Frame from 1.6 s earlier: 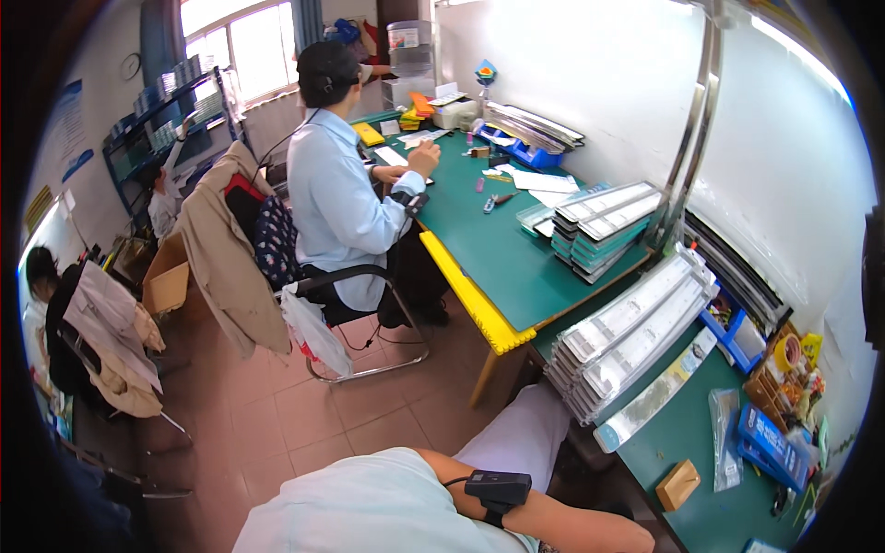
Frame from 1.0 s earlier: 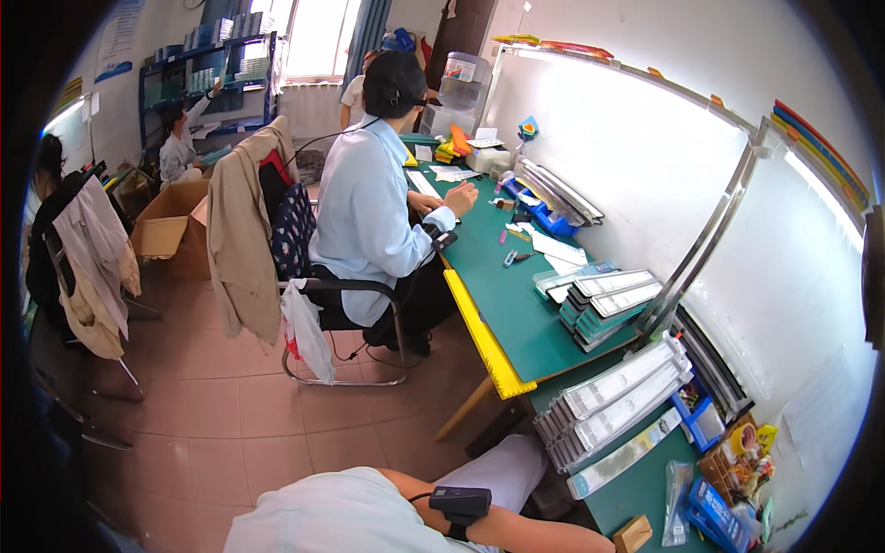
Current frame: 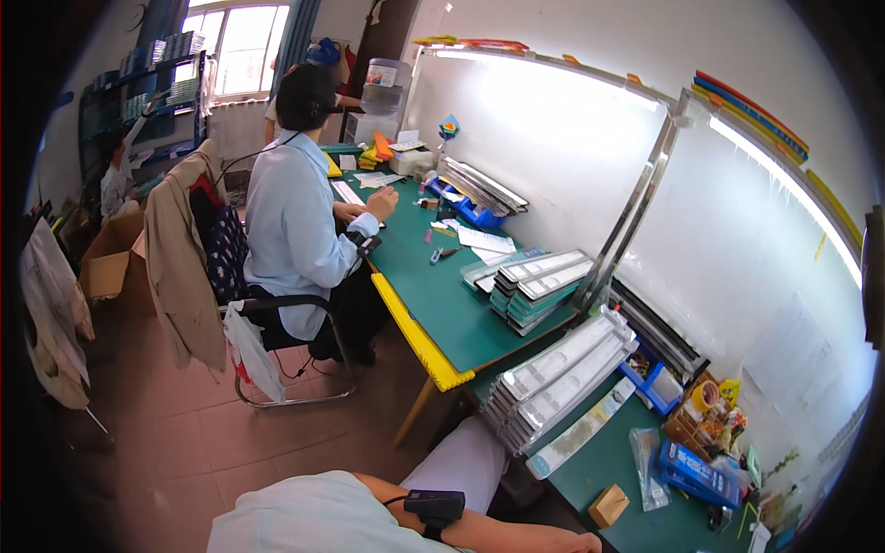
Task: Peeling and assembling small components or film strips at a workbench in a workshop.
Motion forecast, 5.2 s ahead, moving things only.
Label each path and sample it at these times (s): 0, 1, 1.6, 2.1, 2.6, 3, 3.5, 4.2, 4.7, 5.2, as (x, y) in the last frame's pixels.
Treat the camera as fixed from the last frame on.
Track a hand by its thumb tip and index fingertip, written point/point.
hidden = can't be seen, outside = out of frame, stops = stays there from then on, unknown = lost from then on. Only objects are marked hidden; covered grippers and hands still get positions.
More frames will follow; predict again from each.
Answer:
left hand: outside outside/(585, 552) outside (582, 551)/(587, 546) outside (584, 551)/(587, 548) (569, 501)/(567, 500) (584, 479)/(588, 472) (580, 480)/(580, 476) (581, 480)/(580, 477)

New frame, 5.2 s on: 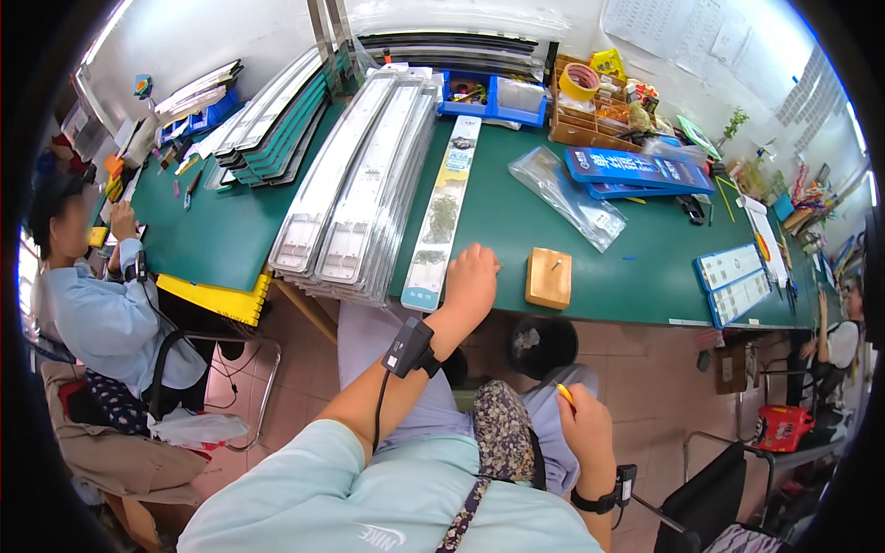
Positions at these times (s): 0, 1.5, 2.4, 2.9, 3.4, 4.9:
small yellow-handled tool: (566, 394) (565, 428) (573, 454) (571, 462) (575, 456) (591, 428)
tiny yellow-green strip: hidden (529, 403) (524, 424) (524, 426) (530, 421) (543, 415)
left hand: (495, 267)/(490, 265) (512, 410)/(518, 404) (526, 440)/(530, 429) (522, 438)/(528, 431) (526, 438)/(536, 423) (533, 433)/(542, 406)
right hand: (562, 399)/(571, 401) (532, 421)/(538, 393) (534, 439)/(543, 422) (528, 447)/(536, 428) (529, 440)/(538, 425) (542, 424)/(552, 417)

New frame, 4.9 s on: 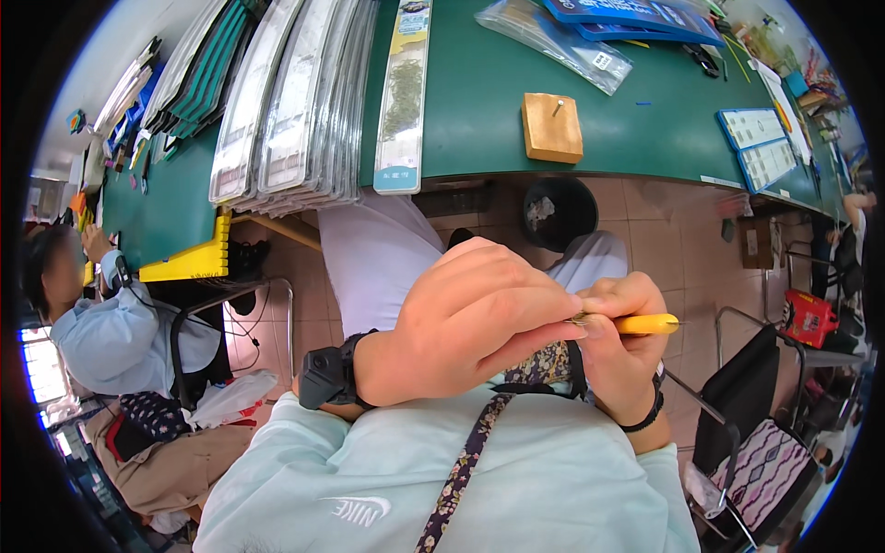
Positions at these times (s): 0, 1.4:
small yellow-handled tool: (644, 325) (598, 336)
left hand: (566, 337)/(574, 299) (551, 372)/(556, 342)
right hand: (576, 322)/(590, 312) (556, 349)/(557, 341)

